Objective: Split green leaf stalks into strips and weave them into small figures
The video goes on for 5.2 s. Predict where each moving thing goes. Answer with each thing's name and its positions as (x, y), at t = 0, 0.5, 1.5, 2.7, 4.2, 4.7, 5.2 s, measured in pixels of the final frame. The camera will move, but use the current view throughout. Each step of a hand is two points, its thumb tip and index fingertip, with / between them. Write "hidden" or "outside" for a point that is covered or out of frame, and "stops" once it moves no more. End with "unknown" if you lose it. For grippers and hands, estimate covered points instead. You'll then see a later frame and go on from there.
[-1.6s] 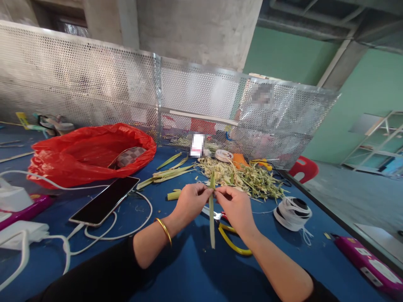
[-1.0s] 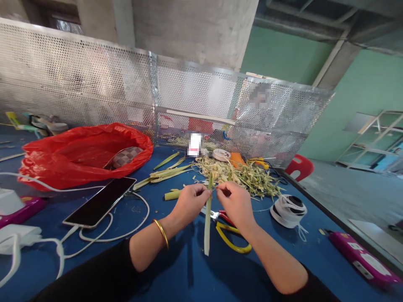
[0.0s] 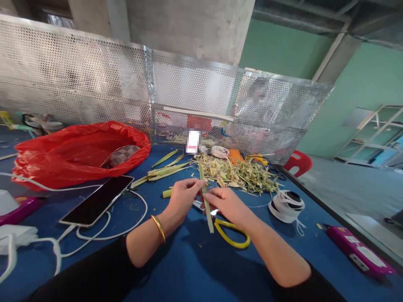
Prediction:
narrow green leaf strip: (206, 200) (213, 187) hidden (251, 207) stops
broad tapered green leaf stalk: (168, 194) (168, 194) (209, 185) (205, 179) (200, 175) (202, 174) (205, 171)
left hand: (207, 180)/(205, 192) (183, 166)/(187, 171) (208, 184)/(210, 187) (206, 191)/(201, 191) (205, 204)/(208, 207) (203, 202)/(204, 210) (207, 192)/(207, 199)
right hand: (206, 192)/(205, 202) (220, 195)/(221, 204) (214, 184)/(211, 186) (204, 197)/(212, 199) (213, 199)/(212, 205) (211, 198)/(212, 202) (213, 196)/(213, 201)

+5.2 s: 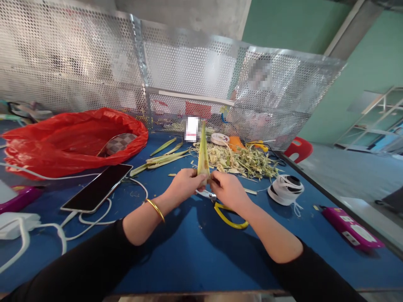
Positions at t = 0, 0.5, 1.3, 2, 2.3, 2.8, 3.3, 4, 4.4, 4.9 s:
broad tapered green leaf stalk: (203, 157) (208, 158) (204, 167) (202, 174) (202, 174) (204, 177) (203, 184) (198, 176) stops
long thin pale green leaf strip: hidden hidden hidden hidden (219, 186) (219, 189) (218, 193) (211, 182) (216, 179) (216, 178)
right hand: (212, 182)/(212, 187) (212, 179)/(214, 185) (212, 177)/(218, 185) (209, 178)/(211, 188) (210, 179)/(212, 189) (213, 176)/(217, 184) (211, 175)/(218, 186) (204, 182)/(214, 191) (212, 178)/(221, 188) (214, 176)/(219, 185)

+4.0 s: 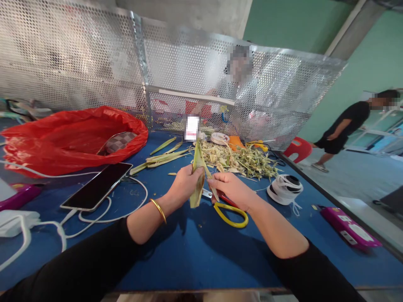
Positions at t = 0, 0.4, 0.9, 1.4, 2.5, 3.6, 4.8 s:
broad tapered green leaf stalk: (197, 174) (197, 174) (197, 173) (198, 175) (199, 177) (188, 202) (186, 196)
long thin pale green leaf strip: (211, 181) (216, 178) (216, 177) (214, 173) (219, 199) (235, 201) (226, 183)
right hand: (203, 181)/(213, 190) (212, 177)/(220, 187) (213, 175)/(219, 184) (215, 175)/(215, 177) (210, 178)/(221, 187) (214, 180)/(217, 188) (229, 177)/(228, 179)

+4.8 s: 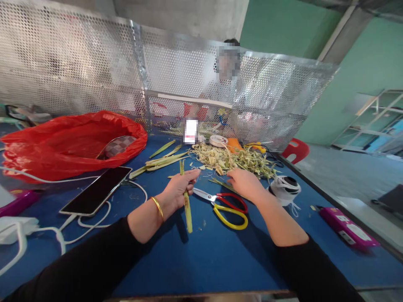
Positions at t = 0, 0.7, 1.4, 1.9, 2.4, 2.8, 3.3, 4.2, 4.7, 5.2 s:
broad tapered green leaf stalk: (186, 199) (191, 204) (190, 200) (194, 193) (193, 193) (199, 175) (201, 167) (201, 164) (201, 166) (185, 172)
long thin pale green leaf strip: (225, 185) (252, 200) stops
left hand: (202, 170)/(199, 175) (195, 160)/(210, 174) (188, 157)/(205, 171) (181, 154)/(196, 166) (180, 153)/(194, 164) (199, 162)/(201, 169) (208, 175)/(206, 179) (203, 184)/(207, 184) (206, 176)/(201, 179) (193, 171)/(195, 174)
right hand: (229, 179)/(228, 181) (233, 169)/(231, 164) (199, 186)/(200, 191) (189, 200)/(192, 206) (196, 195)/(196, 203) (206, 191)/(203, 195) (208, 186)/(207, 189) (210, 184)/(211, 189) (212, 183)/(211, 188) (229, 156)/(229, 155)

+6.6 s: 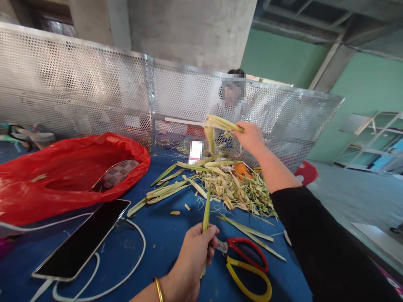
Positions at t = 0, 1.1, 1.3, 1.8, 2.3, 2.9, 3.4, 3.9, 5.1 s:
broad tapered green leaf stalk: (206, 223) (217, 221) (215, 218) (216, 222) (217, 223) (214, 220) (215, 223) (217, 223) (220, 229)
bunch of pale green stalks: (224, 125) (158, 177) (153, 184) stops
long green leaf stalk: (201, 168) (201, 168) (201, 168) (195, 168) (195, 164) (163, 180) stops
thick green leaf stalk: hidden hidden hidden hidden hidden hidden (212, 108) (224, 163) (185, 160)
left hand: (217, 225)/(217, 232) (229, 232)/(226, 241) (228, 228)/(225, 239) (224, 238)/(223, 241) (224, 241)/(224, 243) (223, 239)/(223, 242) (224, 240)/(223, 243) (227, 242)/(225, 245) (230, 249)/(228, 250)
right hand: (232, 132)/(232, 132) (175, 172)/(173, 167) (184, 170)/(187, 163) (203, 170)/(203, 165) (202, 168)/(204, 163) (187, 165)/(192, 162) (211, 170)/(214, 165) (221, 161)/(221, 163) (191, 165)/(193, 162)

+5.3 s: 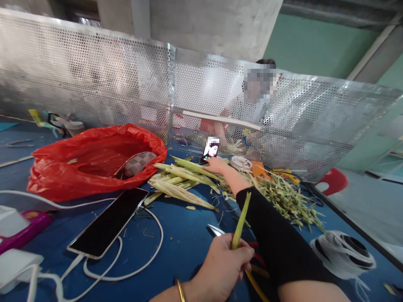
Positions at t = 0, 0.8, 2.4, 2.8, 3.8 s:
broad tapered green leaf stalk: (240, 226) (242, 229) hidden (234, 224) (253, 231)
right hand: (203, 167)/(205, 162) (200, 169)/(201, 167) (223, 143)/(224, 134) (226, 146)/(224, 141) (262, 209)/(254, 211)

